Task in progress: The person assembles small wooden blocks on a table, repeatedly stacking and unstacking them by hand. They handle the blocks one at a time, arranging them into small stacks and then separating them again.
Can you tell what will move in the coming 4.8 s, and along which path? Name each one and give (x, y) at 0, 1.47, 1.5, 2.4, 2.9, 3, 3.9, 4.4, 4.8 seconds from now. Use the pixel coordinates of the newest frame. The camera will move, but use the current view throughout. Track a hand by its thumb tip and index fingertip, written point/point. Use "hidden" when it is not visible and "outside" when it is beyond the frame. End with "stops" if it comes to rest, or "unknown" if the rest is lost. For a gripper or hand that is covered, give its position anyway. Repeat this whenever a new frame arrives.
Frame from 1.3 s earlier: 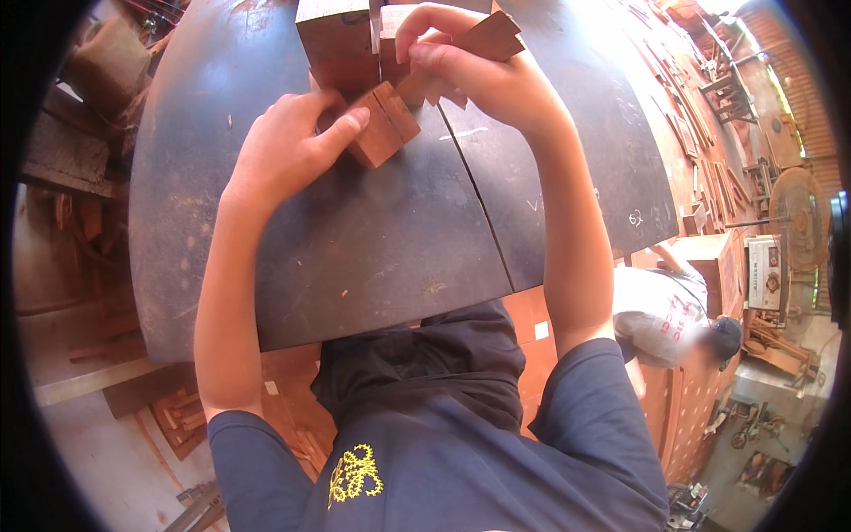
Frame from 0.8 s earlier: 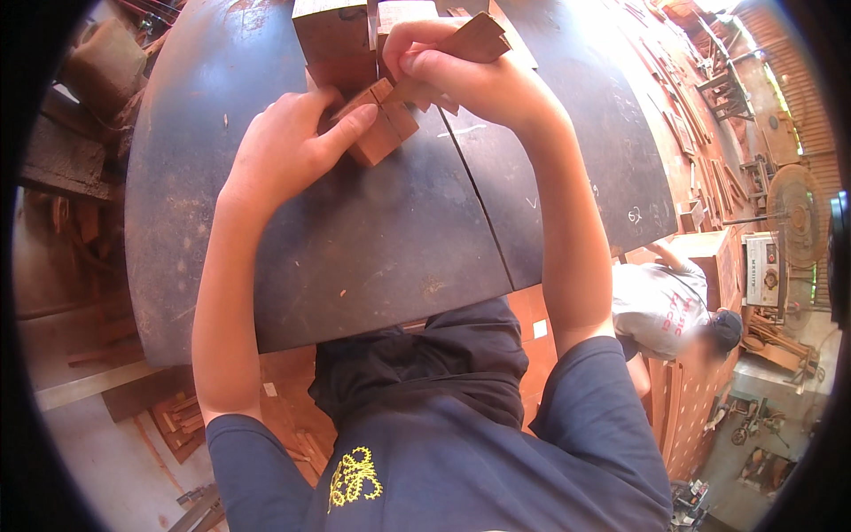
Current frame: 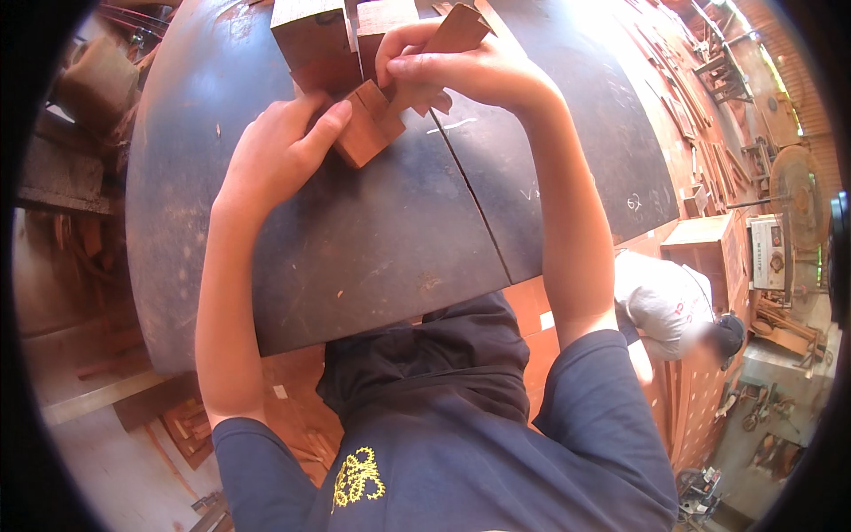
small wooden block: (363, 125) (369, 137) (370, 138) (369, 141) (375, 142) (379, 143) (394, 156) stops
thin dark wooden strips: (447, 43) (446, 54) (448, 55) (438, 53) (409, 75) (415, 76) (411, 60) (440, 46) (441, 65)
left hand: (343, 104)/(324, 121) (353, 108)/(342, 113) (354, 109)/(342, 113) (355, 118)/(341, 107) (380, 151)/(352, 118) (389, 159)/(356, 119) (398, 178)/(361, 127) (406, 182)/(382, 107) (407, 185)/(382, 116)
right hand: (389, 74)/(392, 84) (395, 87)/(382, 102) (397, 93)/(384, 108) (389, 85)/(364, 88) (383, 108)/(369, 111) (390, 116)/(378, 123) (371, 96)/(355, 100) (413, 91)/(402, 98) (407, 95)/(399, 97)

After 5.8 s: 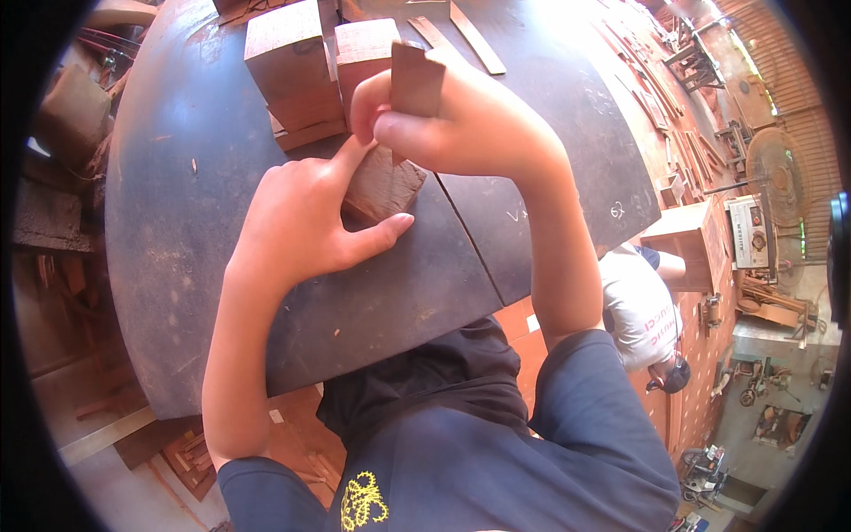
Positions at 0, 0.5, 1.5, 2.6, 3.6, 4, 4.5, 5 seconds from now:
thin dark wooden strips: (416, 88) (420, 89) (437, 99) (431, 29) (418, 35) (412, 43) (405, 47) (401, 48)
tall wooden block: (293, 65) (293, 65) (293, 65) (295, 73) (292, 101) (286, 114) stops
medium-height wooden block: (366, 56) (366, 56) (366, 56) (366, 56) (367, 78) (368, 98) stops
left hand: (398, 220)/(370, 146) (396, 225)/(372, 149) (408, 245)/(372, 149) (315, 130)/(276, 81) (308, 161)/(279, 90) (305, 187)/(283, 108) (305, 184)/(285, 116) (305, 182)/(285, 117)
right hand: (381, 127)/(366, 130) (384, 129)/(366, 136) (397, 157)/(388, 163) (415, 5)/(396, 10) (388, 48)/(373, 36) (384, 60)/(366, 53) (387, 63)/(368, 64) (379, 63)/(366, 67)

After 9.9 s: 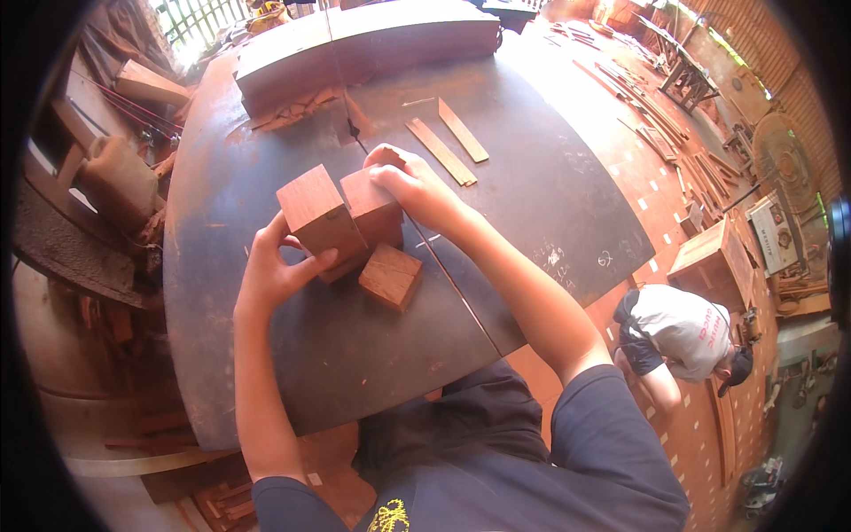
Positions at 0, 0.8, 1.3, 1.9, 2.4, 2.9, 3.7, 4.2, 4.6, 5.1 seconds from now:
left hand: (332, 252)/(317, 210) (335, 255)/(318, 211) (331, 248)/(310, 198) (331, 247)/(305, 200) stops

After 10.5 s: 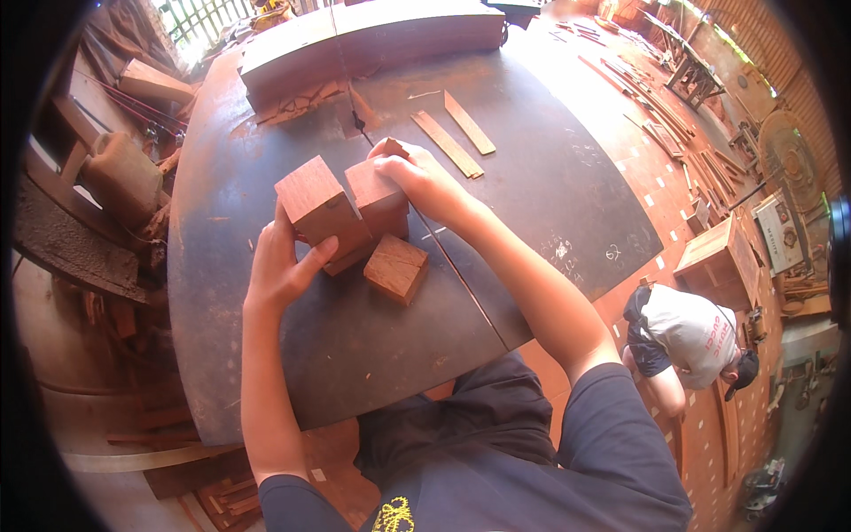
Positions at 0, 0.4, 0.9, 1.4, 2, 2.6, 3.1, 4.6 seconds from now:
thin dark wooden strips: (395, 150) (394, 150) (394, 151) (395, 150) (394, 150) (393, 150) (392, 150) (399, 195)
medium-height wooden block: (378, 197) (378, 197) (378, 198) (378, 198) (377, 197) (378, 197) (378, 198) (367, 174)
left hand: (336, 240)/(305, 190) (330, 241)/(305, 189) (340, 245)/(309, 192) (343, 250)/(310, 192) (342, 250)/(308, 192) (341, 255)/(310, 194) stops
right hand: (382, 164)/(374, 168) (381, 164)/(373, 168) (381, 164)/(373, 169) (381, 164)/(373, 168) (381, 163)/(373, 169) (382, 164)/(374, 169) (382, 164)/(374, 169) (367, 224)/(365, 213)

